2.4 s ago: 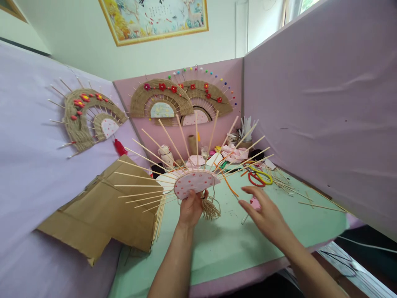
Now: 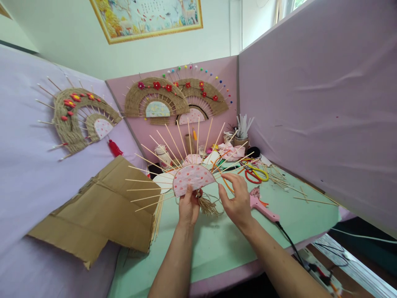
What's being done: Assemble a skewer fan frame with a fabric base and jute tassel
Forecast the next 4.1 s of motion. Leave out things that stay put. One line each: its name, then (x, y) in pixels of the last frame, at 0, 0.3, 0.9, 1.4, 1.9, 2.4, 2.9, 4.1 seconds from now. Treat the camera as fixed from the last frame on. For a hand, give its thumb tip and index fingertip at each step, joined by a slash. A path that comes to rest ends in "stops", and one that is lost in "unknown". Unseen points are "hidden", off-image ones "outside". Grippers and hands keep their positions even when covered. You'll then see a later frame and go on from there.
left hand: (190, 183)/(190, 182) (195, 185)/(190, 180) (195, 185)/(192, 181) (199, 186)/(194, 180) (193, 184)/(192, 182) (190, 183)/(192, 183) (192, 184)/(192, 181) (185, 181)/(191, 184)
right hand: (221, 185)/(220, 176) (219, 185)/(220, 171) (224, 184)/(224, 172) (222, 185)/(220, 173) (230, 187)/(234, 179) (225, 186)/(220, 179) (217, 190)/(216, 177) (225, 188)/(227, 188)

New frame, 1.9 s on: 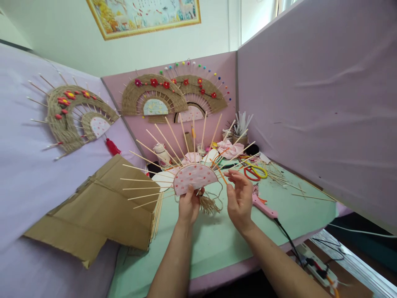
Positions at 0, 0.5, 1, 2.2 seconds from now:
left hand: (191, 183)/(191, 180) (188, 181)/(190, 181) (191, 182)/(191, 179) (183, 179)/(190, 182)
right hand: (229, 184)/(232, 176) (223, 184)/(218, 176) (216, 188)/(215, 175) (224, 185)/(225, 186)

